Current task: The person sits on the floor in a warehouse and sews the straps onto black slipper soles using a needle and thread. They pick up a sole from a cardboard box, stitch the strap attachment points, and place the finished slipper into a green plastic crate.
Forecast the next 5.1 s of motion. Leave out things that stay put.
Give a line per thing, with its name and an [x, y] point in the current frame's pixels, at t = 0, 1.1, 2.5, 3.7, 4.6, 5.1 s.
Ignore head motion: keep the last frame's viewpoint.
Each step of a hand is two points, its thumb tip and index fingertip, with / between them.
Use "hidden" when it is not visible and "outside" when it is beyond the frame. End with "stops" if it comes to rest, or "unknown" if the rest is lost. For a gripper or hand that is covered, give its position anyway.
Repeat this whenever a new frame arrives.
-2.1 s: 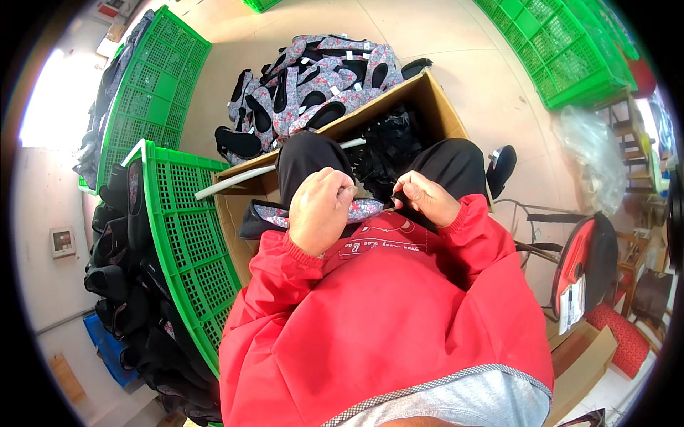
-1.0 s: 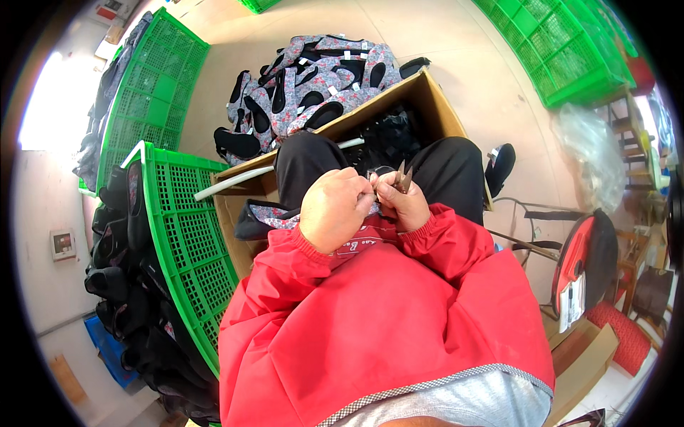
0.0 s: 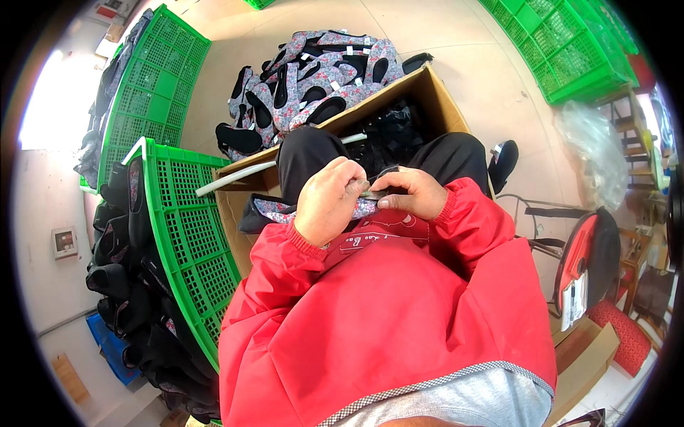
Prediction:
black slipper with floral lining: [310, 211] [313, 210] [308, 208] [333, 187] [341, 204] [328, 201]
metal thread snips: [382, 193] [378, 191] [377, 190] [399, 166] [409, 167] [376, 180]
left hand: [362, 183]/[361, 183] [347, 166]/[350, 163] [348, 177]/[343, 179] [327, 198]/[338, 169] [332, 200]/[334, 185] [315, 188]/[319, 179]
right hand: [381, 206]/[374, 192] [377, 202]/[371, 190] [377, 203]/[370, 189] [386, 166]/[375, 174] [393, 166]/[386, 171] [373, 185]/[375, 171]

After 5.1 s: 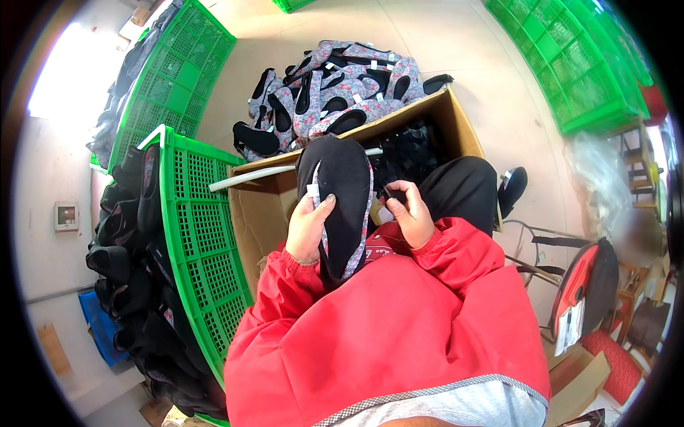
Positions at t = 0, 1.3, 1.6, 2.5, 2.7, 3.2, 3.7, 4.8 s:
black slipper with floral lining: [343, 211] [345, 212] [345, 211] [345, 212] [347, 212] [350, 212] [362, 210] [363, 212]
metal thread snips: [391, 195] [381, 187] [384, 187] [383, 189] [394, 182] [391, 193] [408, 174] [370, 194]
left hand: [333, 197]/[336, 188] [332, 200]/[337, 193] [332, 200]/[338, 193] [333, 201]/[338, 192] [335, 201]/[339, 192] [341, 202]/[342, 193] [355, 209]/[342, 196] [359, 211]/[347, 198]
right hand: [388, 201]/[391, 186] [376, 195]/[381, 181] [379, 193]/[383, 181] [378, 195]/[383, 182] [392, 185]/[393, 177] [380, 193]/[387, 191] [408, 174]/[411, 164] [368, 201]/[370, 187]

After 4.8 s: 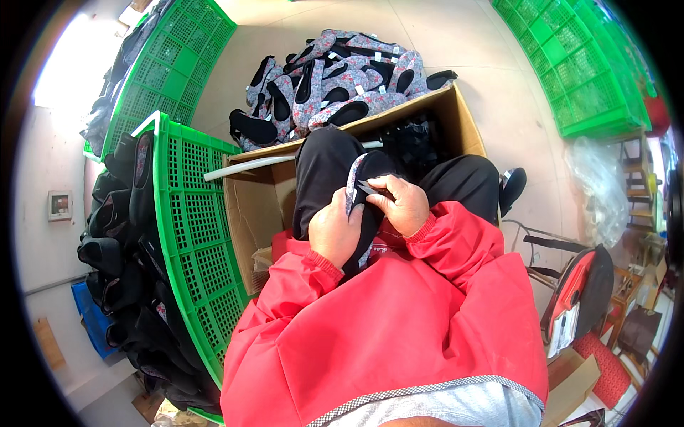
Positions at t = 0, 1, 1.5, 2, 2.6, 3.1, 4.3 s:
black slipper with floral lining: [364, 208] [405, 183] [438, 175] [411, 198] [364, 217] [365, 203] [344, 195]
metal thread snips: [373, 190] [469, 155] [517, 163] hidden hidden hidden [374, 186]
left hand: [360, 207]/[348, 192] [380, 221]/[398, 196] [436, 214]/[442, 177] [389, 175]/[401, 185] [350, 196]/[341, 201] [352, 198]/[341, 203] [344, 224]/[335, 222]
right hand: [370, 197]/[373, 183] [472, 157]/[438, 141] [492, 162]/[493, 152] [421, 219]/[427, 189] [367, 233]/[366, 210] [360, 201]/[365, 188] [346, 185]/[354, 174]

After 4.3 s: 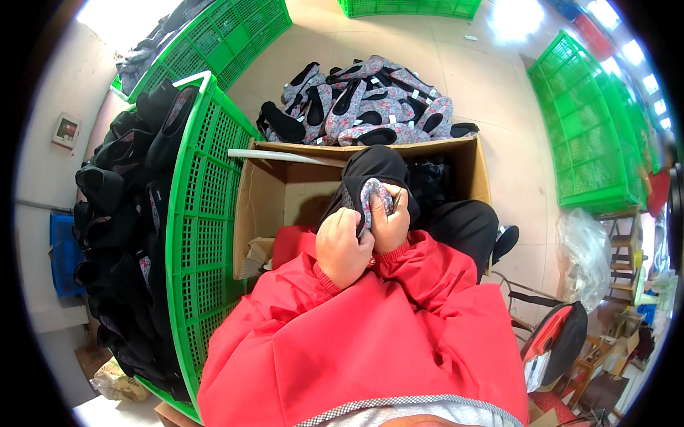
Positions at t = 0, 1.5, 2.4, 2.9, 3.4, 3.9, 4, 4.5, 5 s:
black slipper with floral lining: [370, 203] [368, 196] [359, 170] [340, 203] [330, 225] [358, 204] [367, 211] [68, 231] [114, 297]
metal thread snips: [398, 203] [393, 192] [365, 189] [382, 203] [385, 208] [454, 205] [463, 203] [439, 176] [430, 186]
left hand: [362, 229]/[357, 224] [359, 210]/[366, 190] [329, 157]/[329, 151] [276, 169]/[277, 150] [286, 173]/[278, 165] [290, 179]/[298, 178] [300, 193]/[306, 189] [97, 268]/[89, 277] [133, 310]/[129, 316]
right hand: [374, 194]/[383, 188] [380, 197]/[388, 192] [355, 196]/[363, 191] [364, 214]/[371, 210] [378, 219]/[374, 205] [439, 193]/[433, 191] [444, 192]/[440, 189] [422, 171]/[418, 161] [417, 182]/[414, 175]

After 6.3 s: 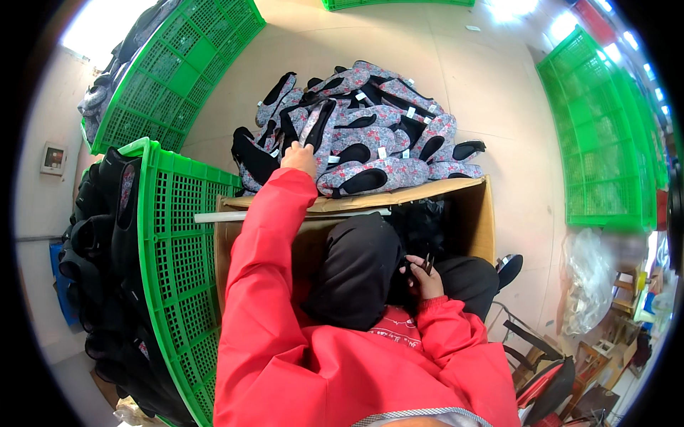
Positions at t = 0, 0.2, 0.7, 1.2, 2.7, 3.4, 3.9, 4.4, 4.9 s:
black slipper with floral lining: [317, 130] [305, 138] [343, 350] [341, 361] [347, 348] stops
metal thread snips: [427, 265] [428, 264] [407, 305] [397, 312] [404, 332] [398, 331] stops
left hand: [309, 159]/[307, 153] [296, 167]/[292, 159] [305, 367]/[298, 369] [314, 386]/[310, 385] [387, 310]/[373, 312] [388, 304]/[381, 309] stops
right hand: [413, 265]/[408, 256] [412, 265]/[408, 257] [399, 313]/[399, 291] [375, 319]/[377, 302] [414, 326]/[404, 327] [393, 324]/[396, 328] [397, 318]/[395, 324] stops

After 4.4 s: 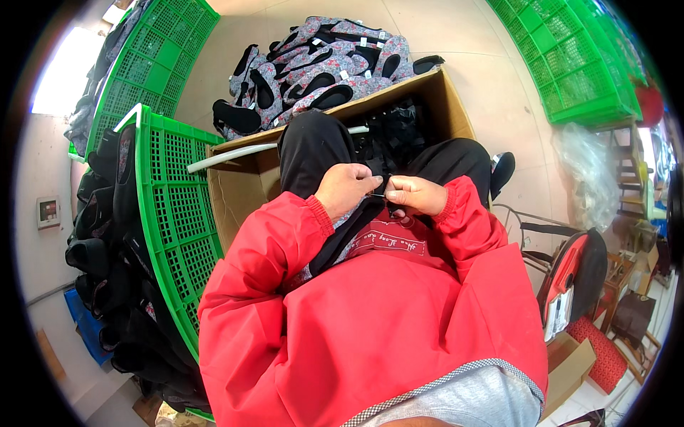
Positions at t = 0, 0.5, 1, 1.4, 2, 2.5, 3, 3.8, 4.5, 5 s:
left hand: [378, 180]/[370, 192] [375, 175]/[370, 187] [361, 191]/[367, 181] [362, 201]/[368, 197] [365, 183]/[364, 182] [365, 181]/[364, 178] [351, 189]/[347, 178] [356, 203]/[349, 200] [359, 209]/[369, 198] [358, 210]/[365, 205]

